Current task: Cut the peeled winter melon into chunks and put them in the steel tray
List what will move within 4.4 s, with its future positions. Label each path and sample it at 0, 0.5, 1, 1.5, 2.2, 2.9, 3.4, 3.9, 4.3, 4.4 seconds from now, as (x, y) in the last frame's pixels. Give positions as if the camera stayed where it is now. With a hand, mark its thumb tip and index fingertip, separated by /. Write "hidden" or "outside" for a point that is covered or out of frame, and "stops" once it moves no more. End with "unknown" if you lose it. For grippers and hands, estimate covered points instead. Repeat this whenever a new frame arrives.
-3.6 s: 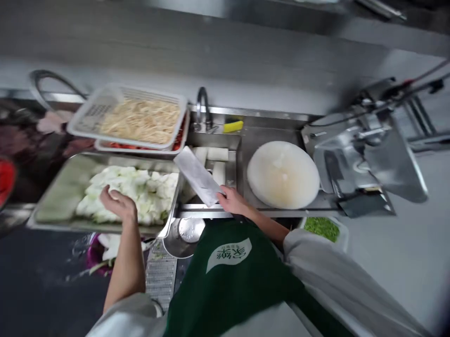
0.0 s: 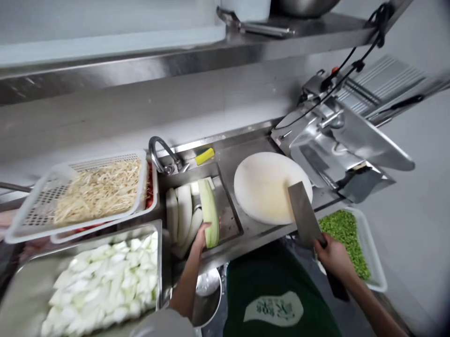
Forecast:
steel cleaver with black handle: (304, 215) (294, 183) (292, 178) (267, 177) (270, 181) (269, 184) (266, 184) (261, 180) stops
long peeled winter melon slab: (209, 213) (253, 197) (268, 191) stops
left hand: (215, 223)/(222, 221) (268, 204)/(259, 198) (275, 202)/(271, 211) (247, 160)/(246, 162) (258, 180)/(256, 178) (256, 182)/(255, 182) (257, 183)/(255, 180) (268, 192)/(266, 189) stops
right hand: (312, 239)/(317, 245) (310, 200)/(309, 201) (311, 194)/(309, 194) (289, 189)/(283, 187) (289, 192)/(281, 187) (285, 194)/(279, 190) (282, 195)/(275, 190) (281, 193)/(277, 190) stops

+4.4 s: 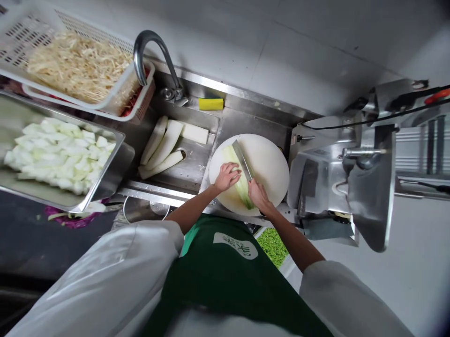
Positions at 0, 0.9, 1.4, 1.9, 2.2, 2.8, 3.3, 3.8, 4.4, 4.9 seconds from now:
steel cleaver with black handle: (242, 162) (249, 173) (248, 173) (281, 176) (281, 170) (263, 172) (279, 172) (277, 172) (272, 168) (278, 177)
long peeled winter melon slab: (239, 176) (241, 175) (240, 178) (248, 176) (249, 176) (228, 181) (242, 183) (241, 185) stops
left hand: (240, 177)/(240, 174) (241, 178)/(242, 174) (240, 178)/(240, 174) (266, 173)/(251, 154) (269, 177)/(254, 156) (235, 195)/(252, 182) (271, 187)/(272, 184) (272, 186)/(274, 185) (272, 186)/(271, 185) (272, 185)/(268, 185)
right hand: (249, 183)/(249, 183) (258, 193)/(260, 193) (256, 194)/(257, 194) (284, 196)/(285, 195) (284, 188)/(287, 183) (271, 195)/(269, 186) (284, 196)/(283, 191) (281, 197)/(281, 194) (278, 193)/(277, 188) (286, 206)/(288, 208)

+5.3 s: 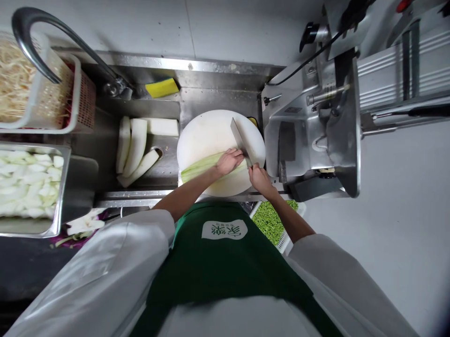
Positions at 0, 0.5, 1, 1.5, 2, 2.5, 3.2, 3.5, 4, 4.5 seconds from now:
steel cleaver with black handle: (242, 142) (239, 143) (241, 149) (238, 146) (240, 150) (237, 140) (234, 140) (236, 150) (220, 147) (214, 140)
long peeled winter melon slab: (213, 168) (211, 168) (210, 168) (211, 170) (210, 169) (210, 169) (209, 170) (208, 169) (198, 170) (195, 171)
left hand: (244, 160)/(243, 161) (242, 161)/(242, 162) (240, 161)/(240, 162) (237, 162)/(237, 163) (237, 162)/(238, 162) (237, 162)/(236, 162) (236, 162)/(235, 162) (235, 163)/(234, 163) (222, 161)/(223, 160) (221, 161)/(222, 160)
right hand: (249, 168)/(252, 169) (248, 169)/(252, 171) (252, 176)/(256, 178) (248, 174)/(252, 174) (254, 184)/(260, 185) (249, 172)/(254, 173) (244, 170)/(249, 171) (249, 184)/(254, 185) (237, 182)/(242, 183) (230, 171)/(235, 172)

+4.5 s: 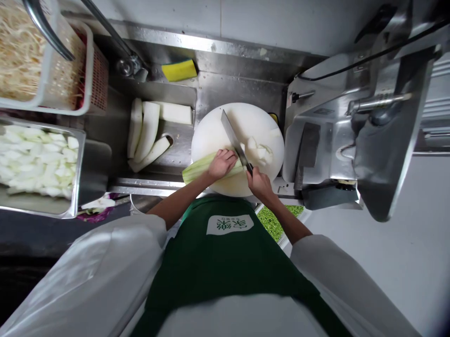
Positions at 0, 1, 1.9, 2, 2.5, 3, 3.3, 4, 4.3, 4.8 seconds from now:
steel cleaver with black handle: (233, 138) (236, 151) (228, 144) (229, 143) (230, 151) (231, 155) (225, 144) (238, 150) (242, 160) (235, 144)
left hand: (238, 161)/(238, 160) (235, 163)/(236, 162) (233, 164)/(235, 162) (232, 165)/(234, 163) (231, 165)/(232, 163) (230, 165)/(231, 163) (229, 168)/(232, 164) (235, 164)/(235, 162) stops
right hand: (246, 173)/(251, 174) (252, 189)/(257, 191) (242, 180)/(247, 180) (241, 176)/(246, 177) (243, 187)/(248, 188) (246, 192)/(252, 194) (237, 180)/(242, 180) (249, 179)/(253, 180) (253, 192)/(258, 195) (246, 172)/(250, 174)

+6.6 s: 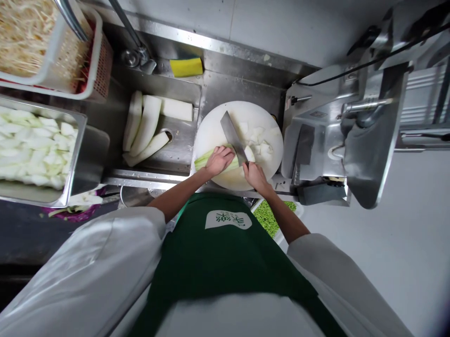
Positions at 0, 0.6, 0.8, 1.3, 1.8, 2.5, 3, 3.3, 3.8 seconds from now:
steel cleaver with black handle: (233, 138) (230, 137) (234, 137) (229, 138) (227, 136) (223, 133) (228, 144) (222, 135) (220, 137)
long peeled winter melon slab: (215, 161) (214, 160) (215, 160) (214, 161) (215, 159) (208, 156) stops
left hand: (235, 158)/(235, 157) (234, 158)/(235, 157) (233, 159)/(233, 158) (232, 158)/(234, 158) (225, 170)/(222, 155) (223, 155)/(225, 153) stops
right hand: (243, 165)/(246, 166) (240, 165)/(243, 166) (243, 164)/(247, 166) (241, 167)/(244, 168) (237, 163)/(241, 165) (235, 159)/(239, 160) (238, 172)/(243, 174) (233, 160)/(237, 163) (232, 164)/(235, 167)

